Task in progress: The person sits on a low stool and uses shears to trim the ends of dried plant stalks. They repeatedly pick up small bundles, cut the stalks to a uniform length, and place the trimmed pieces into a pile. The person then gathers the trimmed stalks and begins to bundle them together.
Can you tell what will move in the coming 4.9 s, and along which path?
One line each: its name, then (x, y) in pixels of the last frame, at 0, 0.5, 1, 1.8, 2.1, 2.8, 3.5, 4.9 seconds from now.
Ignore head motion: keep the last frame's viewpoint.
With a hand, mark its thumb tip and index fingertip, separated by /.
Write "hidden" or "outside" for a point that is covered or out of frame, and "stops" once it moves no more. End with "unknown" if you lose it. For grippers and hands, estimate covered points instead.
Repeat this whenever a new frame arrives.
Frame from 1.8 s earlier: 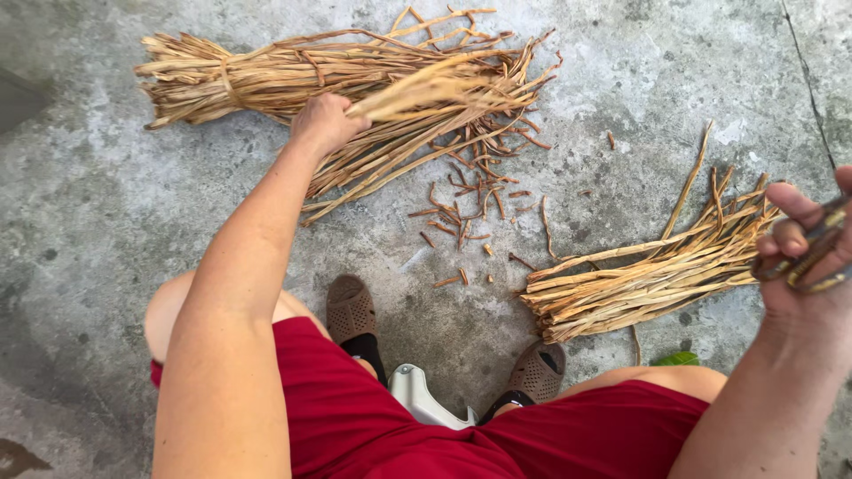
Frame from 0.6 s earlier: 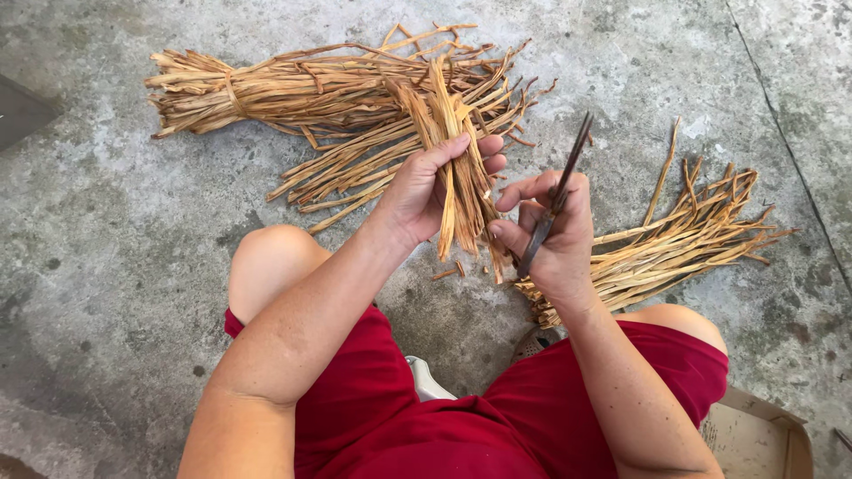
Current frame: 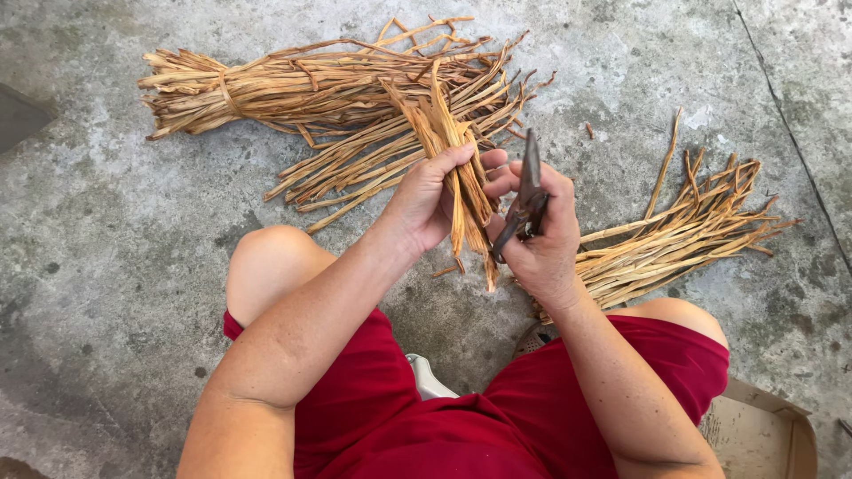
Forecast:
metal shears: (524, 200) (519, 210) (575, 200) (600, 146) (630, 140) (616, 135) (610, 136) (613, 151)
small bunch of dried stalks: (453, 162) (450, 165) (436, 158) (523, 180) (476, 191) (479, 203) (469, 200) (448, 172)
left hand: (464, 146)/(485, 152) (461, 148)/(482, 159) (437, 121)/(454, 128) (508, 207)/(492, 135) (502, 198)/(505, 202) (498, 214)/(511, 216) (495, 203)/(507, 196) (475, 198)/(472, 180)
right hand: (486, 220)/(520, 166) (487, 215)/(514, 185) (505, 221)/(541, 171) (534, 179)/(545, 152) (576, 153)/(597, 123) (570, 157)/(591, 123) (557, 162)/(601, 104) (563, 170)/(609, 144)

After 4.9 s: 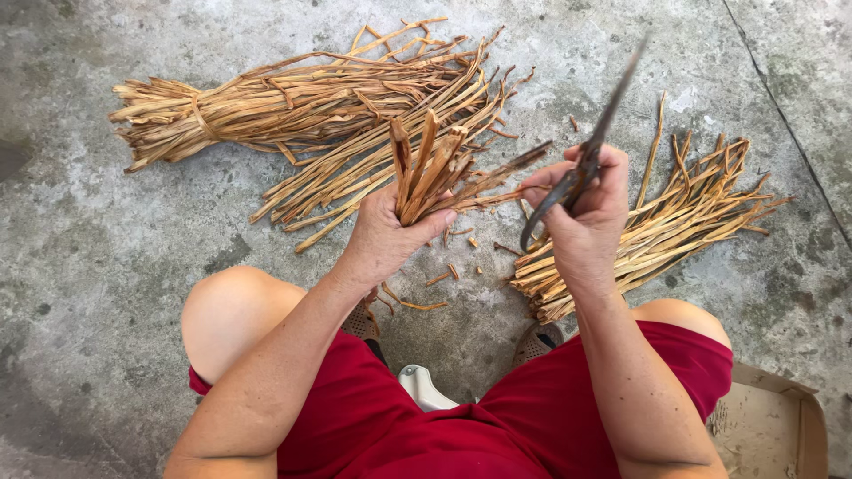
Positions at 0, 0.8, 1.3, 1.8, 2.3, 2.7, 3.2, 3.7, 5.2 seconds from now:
metal shears: (583, 162) (506, 210) (568, 163) (543, 178) (529, 222) (508, 207) (517, 208) (536, 216) (508, 163)
small bunch of dried stalks: (419, 193) (388, 182) (392, 194) (435, 220) (412, 195) (412, 189) (429, 207) (429, 206) (465, 222)
left hand: (448, 217)/(445, 199) (418, 201)/(412, 180) (425, 212)/(425, 194) (463, 246)/(461, 236) (434, 206)/(420, 186) (427, 202)/(408, 184) (436, 219)/(426, 196) (445, 224)/(435, 205) (489, 243)/(482, 213)
right hand: (535, 184)/(578, 156) (488, 241)/(487, 198) (529, 192)/(537, 161) (505, 208)/(516, 161) (504, 245)/(511, 195) (493, 247)/(508, 198) (499, 249)/(517, 187) (505, 231)/(517, 191) (462, 214)/(491, 159)

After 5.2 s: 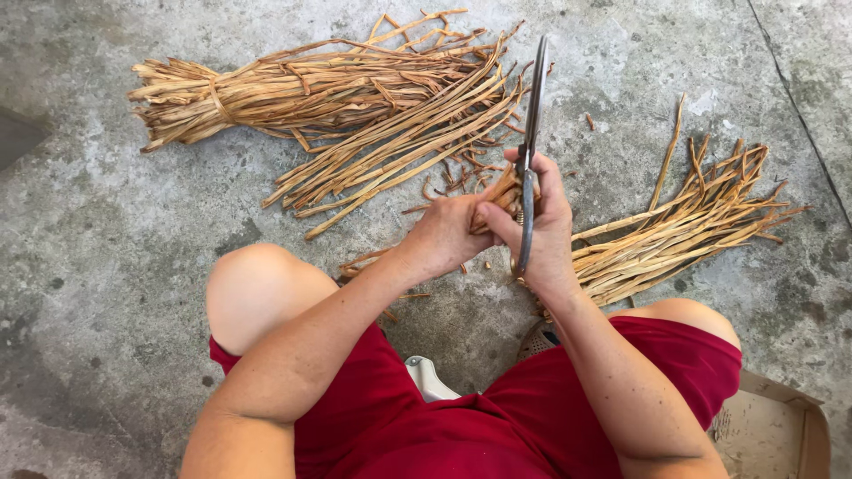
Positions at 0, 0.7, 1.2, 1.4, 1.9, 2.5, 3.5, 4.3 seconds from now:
metal shears: (527, 157) (700, 167) (581, 205) (631, 204) (549, 226) (542, 237) (636, 211) (566, 230)
small bunch of dried stalks: (479, 216) (486, 172) (370, 133) (332, 116) (432, 151) (457, 153) (414, 155) (444, 180)
left hand: (502, 238)/(496, 208) (399, 109)/(413, 103) (297, 31)/(325, 23) (322, 55)/(361, 59) (446, 143)/(473, 172) (473, 168)/(489, 196) (426, 183)/(433, 189) (447, 206)/(455, 196)
right hand: (478, 207)/(510, 152) (606, 202)/(660, 157) (559, 214)/(565, 199) (606, 199)/(608, 196) (530, 257)/(533, 217) (521, 269)/(525, 230) (602, 236)/(600, 209) (542, 260)/(548, 230)

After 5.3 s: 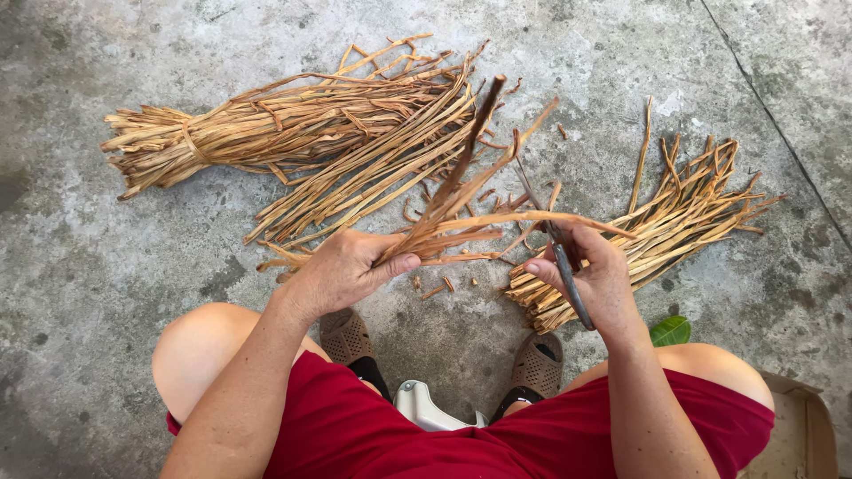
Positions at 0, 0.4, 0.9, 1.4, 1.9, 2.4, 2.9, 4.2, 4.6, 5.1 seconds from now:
metal shears: (555, 239) (547, 253) (542, 246) (591, 213) (562, 216) (537, 237) (559, 207) outside outside outside
small bunch of dried stalks: (419, 237) (426, 248) (428, 252) (417, 234) (411, 238) (378, 215) (380, 209) (725, 223) (652, 238) (640, 234)
left hand: (415, 262)/(420, 245) (418, 270)/(417, 253) (420, 275)/(419, 262) (410, 259)/(414, 239) (404, 263)/(411, 251) (389, 235)/(376, 257) (396, 231)/(393, 237) (631, 281)/(620, 261) (601, 285)/(591, 264) (580, 291)/(562, 261)
right hand: (527, 267)/(546, 228) (521, 270)/(536, 230) (515, 281)/(534, 227) (555, 230)/(561, 214) (539, 233)/(539, 220) (513, 256)/(524, 224) (527, 232)/(532, 213) outside outside outside

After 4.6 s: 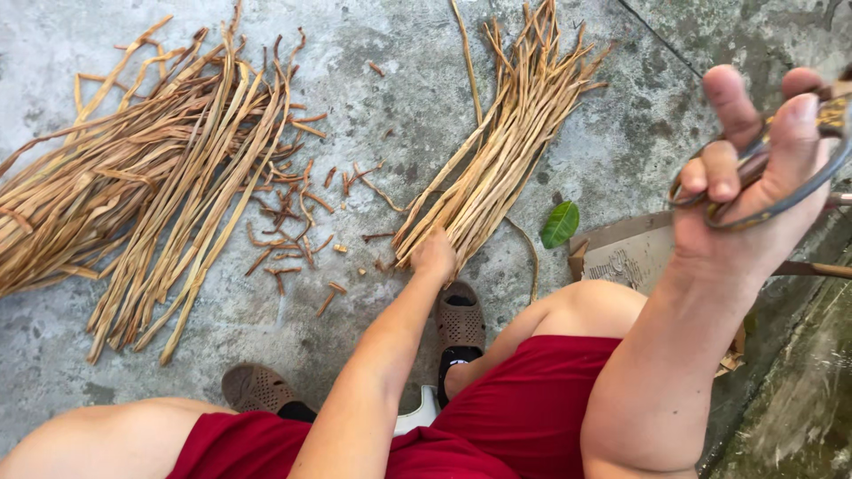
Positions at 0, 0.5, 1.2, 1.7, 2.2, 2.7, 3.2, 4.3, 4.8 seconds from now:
metal shears: (779, 153) (664, 139) (425, 136) (345, 119) (414, 105) (411, 134) (294, 248) (197, 298) (227, 254)
small bunch of dried stalks: (213, 220) (213, 220) (189, 212) (221, 223) (197, 177) (218, 213) (306, 246) (248, 309) (261, 313)
left hand: (460, 238)/(443, 220) (440, 257)/(412, 234) (167, 274)/(96, 241) (194, 289)/(184, 280) (196, 204)/(172, 196) (209, 214)/(229, 208) (342, 306)/(349, 295) (216, 370)/(225, 324) (230, 404)/(245, 343)
right hand: (802, 124)/(781, 112) (697, 108)/(672, 101) (427, 106)/(422, 104) (331, 116)/(343, 104) (411, 129)/(409, 112) (399, 160)/(397, 146) (278, 293)/(285, 240) (203, 354)/(206, 298) (228, 302)/(233, 253)

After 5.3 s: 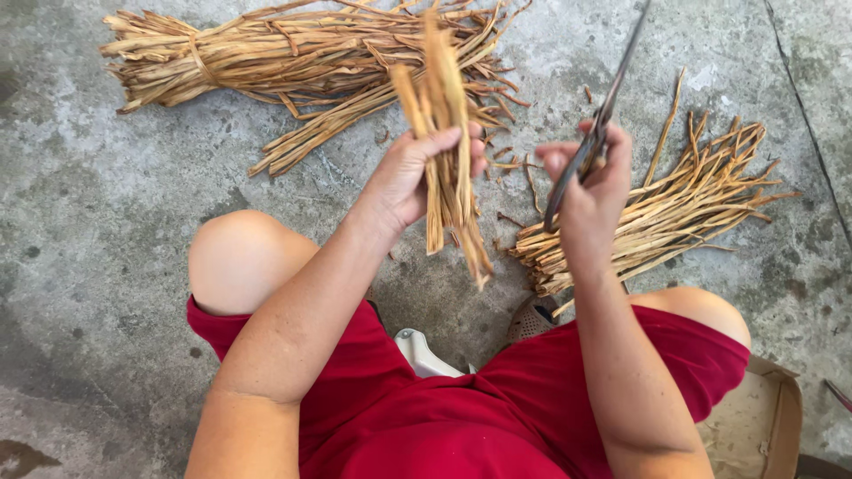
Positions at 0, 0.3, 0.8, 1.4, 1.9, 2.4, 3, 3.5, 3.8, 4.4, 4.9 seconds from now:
metal shears: (591, 140) (538, 189) (533, 176) (479, 207) (485, 196) (481, 199) (477, 196) (476, 194) (476, 188) (568, 208) (536, 215)
small bunch of dried stalks: (446, 153) (404, 120) (420, 120) (393, 107) (402, 105) (391, 100) (397, 101) (403, 109) (401, 110) (424, 129) (419, 121)
left hand: (458, 133)/(472, 130) (409, 89)/(423, 81) (438, 106)/(454, 101) (390, 74)/(405, 65) (404, 81)/(419, 73) (388, 68)/(400, 59) (397, 74)/(411, 66) (418, 93)/(429, 86) (413, 95)/(421, 86) (449, 126)/(457, 119) (450, 128)/(461, 124)
right hand: (548, 155)/(581, 131) (493, 217)/(526, 187) (494, 194)/(525, 166) (446, 247)/(478, 196) (453, 213)/(475, 195) (448, 220)/(483, 188) (448, 210)/(483, 179) (441, 204)/(484, 168) (446, 205)/(481, 183) (508, 195)/(548, 161) (478, 208)/(513, 175)

